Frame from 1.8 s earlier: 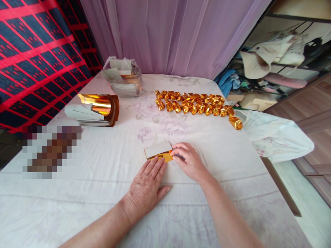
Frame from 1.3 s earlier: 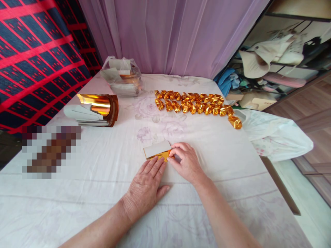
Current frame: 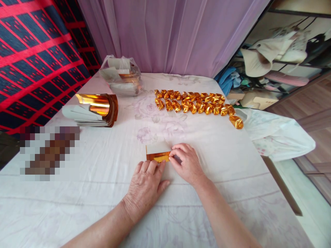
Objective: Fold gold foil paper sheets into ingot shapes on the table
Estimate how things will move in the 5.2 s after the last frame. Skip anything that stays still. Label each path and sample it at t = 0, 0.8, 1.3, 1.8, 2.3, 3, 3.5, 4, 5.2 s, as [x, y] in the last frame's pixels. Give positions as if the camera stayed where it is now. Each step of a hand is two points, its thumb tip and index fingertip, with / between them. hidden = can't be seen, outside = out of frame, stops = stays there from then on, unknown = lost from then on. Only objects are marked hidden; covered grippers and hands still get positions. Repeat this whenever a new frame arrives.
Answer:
left hand: [168, 181]/[164, 162] [166, 177]/[164, 161] [164, 178]/[162, 163] [161, 178]/[160, 164] [156, 177]/[155, 165] [149, 173]/[150, 166] [155, 175]/[156, 164] [156, 175]/[155, 164] [151, 171]/[150, 166]
right hand: [172, 156]/[170, 157] [170, 157]/[165, 155] [169, 158]/[163, 155] [168, 158]/[163, 155] [168, 158]/[163, 155] [169, 158]/[163, 156] [168, 157]/[163, 155] [169, 157]/[163, 155] [169, 157]/[166, 159]

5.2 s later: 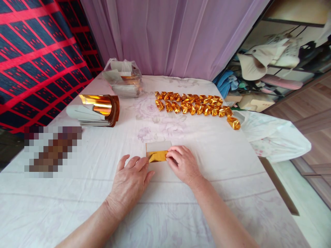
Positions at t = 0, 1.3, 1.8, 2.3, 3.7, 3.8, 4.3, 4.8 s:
left hand: [151, 169]/[150, 165] [152, 171]/[155, 161] [150, 170]/[153, 162] [151, 166]/[153, 158] [150, 159]/[152, 155] [150, 159]/[151, 155] [149, 156]/[147, 159] [158, 163]/[151, 165]
right hand: [169, 156]/[166, 158] [160, 159]/[165, 158] [171, 156]/[166, 155] [167, 159]/[164, 154] [168, 158]/[169, 148] [168, 158]/[169, 148] [168, 159]/[168, 149] [164, 162]/[159, 161]

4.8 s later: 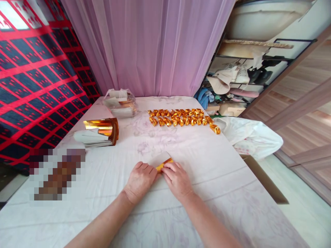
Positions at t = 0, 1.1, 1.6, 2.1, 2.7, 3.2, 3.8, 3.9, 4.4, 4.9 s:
gold foil paper sheet with white backing: [161, 163] [163, 165] [163, 164] [164, 164] [164, 164] [161, 164] [159, 174] [159, 175] [158, 177] [157, 173]
left hand: [159, 172]/[153, 176] [154, 178]/[158, 175] [153, 179]/[157, 175] [153, 182]/[160, 175] [152, 182]/[159, 174] [157, 178]/[157, 174] [149, 176]/[152, 177] [150, 176]/[151, 177] [149, 181]/[149, 185] [149, 178]/[144, 186]
right hand: [164, 171]/[159, 171] [165, 174]/[163, 176] [166, 171]/[165, 175] [165, 171]/[166, 175] [165, 171]/[166, 175] [162, 175]/[158, 177] [169, 171]/[164, 171] [168, 171]/[165, 172] [165, 170]/[165, 168] [165, 166]/[164, 161]

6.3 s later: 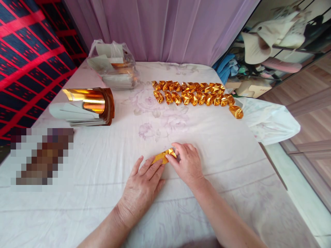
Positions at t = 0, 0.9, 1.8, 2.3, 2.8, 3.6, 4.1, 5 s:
left hand: [162, 178]/[165, 166] [163, 178]/[164, 164] [162, 180]/[164, 166] [156, 170]/[159, 167] [150, 163]/[152, 156] [150, 165]/[156, 160] [162, 181]/[164, 165] [166, 184]/[164, 165]
right hand: [169, 153]/[171, 146] [166, 157]/[169, 143] [172, 154]/[171, 147] [171, 159]/[170, 151] [173, 161]/[172, 159] [173, 157]/[171, 155] [173, 156]/[171, 156] [169, 161]/[171, 159]

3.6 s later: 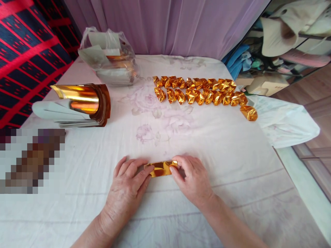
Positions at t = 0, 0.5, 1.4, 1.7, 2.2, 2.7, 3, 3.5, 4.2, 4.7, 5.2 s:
left hand: [147, 173]/[154, 167] [161, 192]/[164, 173] [165, 196]/[164, 172] [165, 195]/[164, 172] [164, 195]/[163, 172] [164, 195]/[164, 171] [164, 194]/[165, 172] [160, 195]/[162, 174] [150, 199]/[151, 176] [147, 197]/[145, 178] [149, 185]/[151, 169]
right hand: [174, 165]/[172, 162] [174, 164]/[172, 163] [169, 168]/[171, 166] [168, 169]/[171, 166] [179, 167]/[175, 169] [173, 168]/[167, 169] [169, 168]/[166, 171] [170, 167]/[166, 171] [171, 168]/[167, 171] [168, 169]/[167, 172] [171, 168]/[169, 170]

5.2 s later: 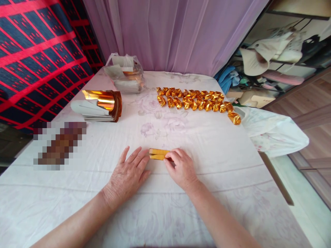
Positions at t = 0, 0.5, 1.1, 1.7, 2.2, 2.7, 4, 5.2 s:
gold foil paper sheet with white backing: [161, 154] [160, 154] [162, 155] [162, 155] [162, 155] [162, 155] [166, 164] [164, 161]
left hand: [149, 169]/[151, 157] [158, 174]/[158, 159] [157, 174]/[158, 160] [164, 175]/[164, 159] [151, 174]/[153, 159] [149, 160]/[147, 146] [154, 171]/[156, 169] [157, 176]/[160, 163]
right hand: [168, 158]/[166, 160] [162, 158]/[166, 159] [174, 160]/[175, 162] [177, 160]/[177, 161] [177, 160]/[177, 162] [178, 162]/[179, 162] [177, 159]/[175, 158] [171, 162]/[168, 162]

